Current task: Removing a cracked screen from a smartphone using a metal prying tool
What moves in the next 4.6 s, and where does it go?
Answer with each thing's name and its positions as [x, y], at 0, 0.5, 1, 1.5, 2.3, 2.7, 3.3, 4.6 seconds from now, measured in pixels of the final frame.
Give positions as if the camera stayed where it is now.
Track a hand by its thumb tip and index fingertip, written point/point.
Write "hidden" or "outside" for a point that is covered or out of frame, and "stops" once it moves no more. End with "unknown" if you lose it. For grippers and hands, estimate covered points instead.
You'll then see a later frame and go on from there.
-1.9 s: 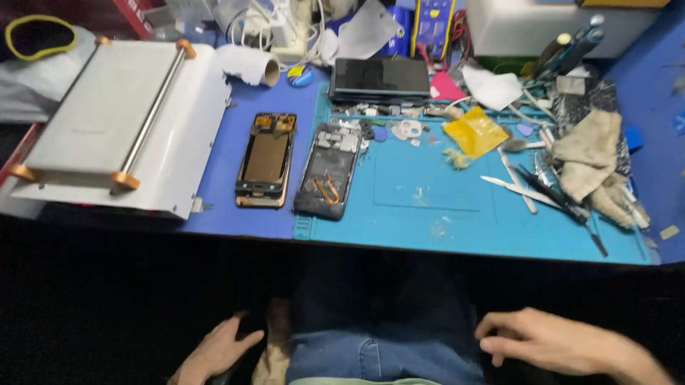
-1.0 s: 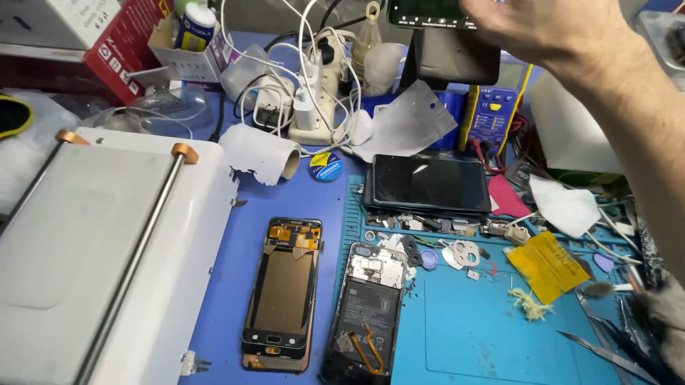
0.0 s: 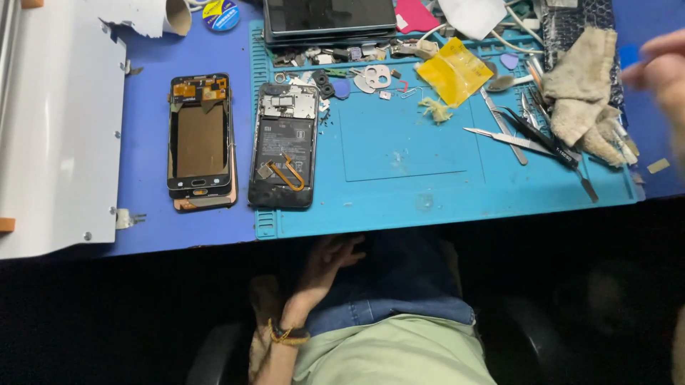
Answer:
yellowish wad of adhesive residue: [435, 108] [429, 115] [460, 159] [460, 189] [390, 197] [359, 197] [362, 204] [399, 194]
left hand: [349, 246]/[351, 235] [358, 270]/[361, 259] [351, 293]/[356, 271] [426, 284]/[438, 276] [405, 249]/[421, 239] [408, 255]/[420, 241] [417, 263]/[426, 245] [421, 257]/[428, 247]
right hand: [656, 55]/[643, 50] [438, 122]/[434, 111] [469, 156]/[463, 155] [474, 185]/[472, 180] [400, 191]/[395, 190] [365, 192]/[361, 192] [367, 205]/[365, 204] [410, 188]/[407, 182]

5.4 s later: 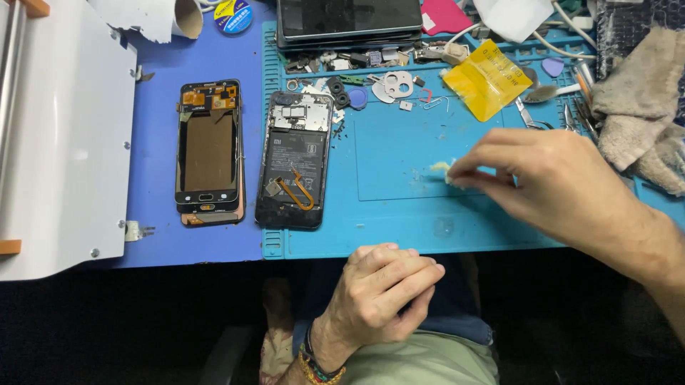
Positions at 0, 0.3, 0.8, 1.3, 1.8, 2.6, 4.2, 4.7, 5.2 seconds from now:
yellowish wad of adhesive residue: [442, 169] [411, 162] [421, 171] [436, 193] [422, 191] [422, 191] hidden hidden hidden
yellow plastic packet: [487, 80] [487, 80] [487, 80] [487, 80] [487, 80] [611, 17] [571, 26] stops
left hand: [432, 279]/[441, 271] [429, 278]/[440, 271] [424, 271]/[437, 258] [429, 195]/[436, 176] [410, 194]/[419, 183] [422, 197]/[418, 175] unknown
right hand: [457, 183]/[458, 177] [432, 171]/[418, 168] [437, 182]/[432, 177] [447, 202]/[450, 192] [454, 166]/[446, 143] outside/[679, 0] outside/[684, 378] outside [602, 289]/[592, 280]

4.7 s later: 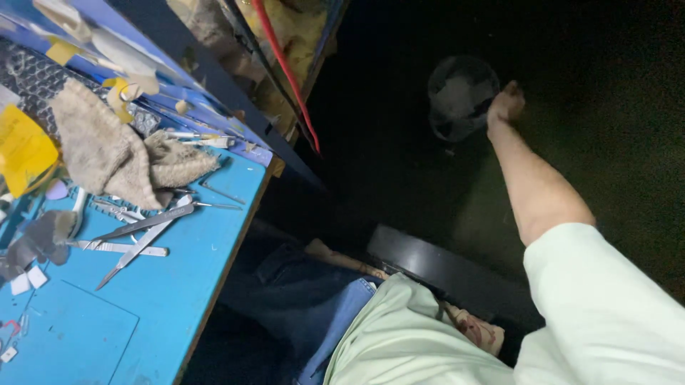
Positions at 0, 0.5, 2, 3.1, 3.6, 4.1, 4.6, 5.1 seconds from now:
phone screen panel with white front bezel and black back: outside outside outside outside outside outside outside [64, 374]
steel scalpel with pointed blade: [141, 245] [141, 245] [141, 245] [141, 245] [141, 245] [141, 245] [141, 245] [147, 211]
left hand: [149, 342]/[119, 333] [207, 364]/[163, 353] outside outside outside outside outside [111, 370]/outside
right hand: [505, 83]/[499, 93] [349, 169]/[344, 167] [43, 313]/outside [10, 359]/outside [42, 378]/outside outside outside [68, 260]/[59, 252]

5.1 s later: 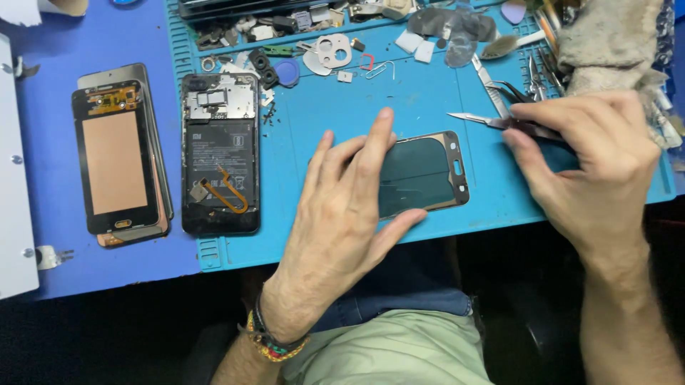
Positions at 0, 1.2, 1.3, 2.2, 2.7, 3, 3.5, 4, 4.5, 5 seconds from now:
phone screen panel with white front bezel and black back: [405, 176] [413, 195] [428, 201] [378, 213] [389, 215] [383, 217] [378, 215] [382, 212] [380, 212] [386, 205]
steel scalpel with pointed blade: [503, 124] [514, 148] [493, 146] [508, 140] stops
left hand: [428, 214]/[386, 118] [425, 239]/[421, 132] [406, 209]/[430, 156] [348, 256]/[268, 242] [343, 256]/[252, 235] [339, 252]/[252, 232] [339, 256]/[254, 226] [341, 252]/[267, 233] [336, 254]/[249, 237] [327, 245]/[340, 255]
right hand: [509, 120]/[520, 110] [510, 144]/[522, 129] [491, 180]/[512, 139] [449, 222]/[469, 231] [471, 215]/[485, 235] [468, 219]/[486, 229] [459, 215]/[485, 231] [462, 229]/[480, 232] [462, 217]/[478, 230] [466, 229]/[480, 230]

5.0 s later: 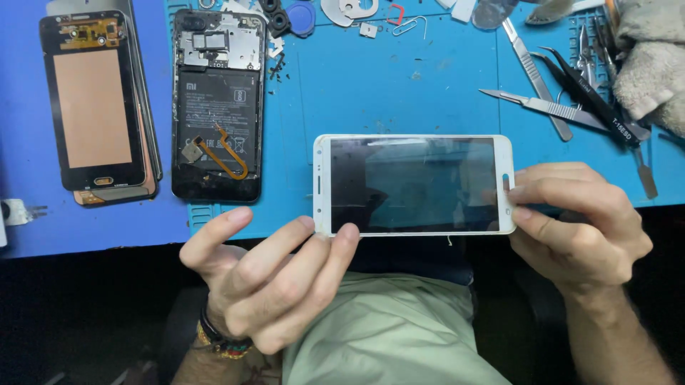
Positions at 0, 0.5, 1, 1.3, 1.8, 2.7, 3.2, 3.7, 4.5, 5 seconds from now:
phone screen panel with white front bezel and black back: [413, 185] [404, 164] [403, 173] [409, 169] [403, 174] [410, 168] [407, 169] [396, 178] [388, 188] [389, 188]
beige cleaning cloth: [653, 62] [653, 62] [653, 62] [653, 62] [653, 62] outside outside stops
metal prying tool: [637, 152] [637, 152] [637, 152] [637, 152] [637, 152] [637, 152] [644, 145] [615, 93] [612, 77] [641, 92]
steel scalpel with pointed blade: [559, 110] [559, 110] [559, 110] [545, 108] [566, 128] stops
left hand: [343, 231]/[357, 243] [335, 233]/[351, 229] [416, 224]/[399, 176] [446, 220]/[412, 103] [417, 176]/[398, 122] [443, 218]/[394, 105] [450, 225]/[390, 111] [447, 252]/[398, 119] [432, 202]/[365, 155] [420, 183]/[366, 155]
right hand: [501, 217]/[518, 219] [506, 202]/[509, 204] [577, 147]/[591, 135] [563, 114]/[573, 98] [671, 60]/outside outside [623, 103]/[637, 104] [625, 105]/[634, 108] [625, 105]/[629, 104] [654, 114]/[653, 94]

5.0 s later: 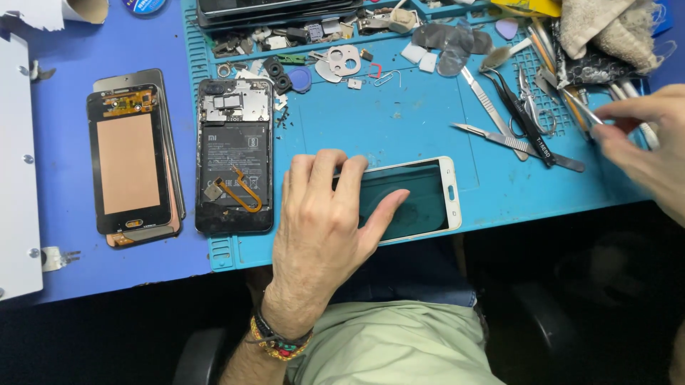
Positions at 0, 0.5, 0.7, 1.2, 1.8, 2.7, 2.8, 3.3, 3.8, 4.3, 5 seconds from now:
phone screen panel with white front bezel and black back: [380, 200] [384, 199] [382, 200] [391, 195] [394, 201] [390, 193] [384, 198] [394, 192] [392, 187] stops
metal prying tool: [586, 111] [630, 214] [591, 208] [560, 220] [568, 221] [553, 224] [551, 223] [564, 233] [554, 251] [554, 262] [545, 266]
left hand: [405, 192]/[358, 173] [409, 189]/[363, 165] [405, 183]/[362, 163] [431, 237]/[396, 169] [421, 244]/[445, 159] [347, 212]/[307, 168] [403, 234]/[337, 170] [428, 230]/[394, 170] [437, 221]/[425, 161] [439, 222]/[426, 163] [434, 219]/[425, 162]
right hand: [601, 128]/[597, 112] [650, 174]/[604, 212] [623, 190]/[571, 204] [543, 207]/[578, 220] [557, 208]/[581, 201] [571, 222]/[554, 213] [572, 220]/[539, 213] [560, 225]/[590, 223] [541, 244]/[550, 258] [529, 248]/[529, 243] [504, 241]/[520, 250]

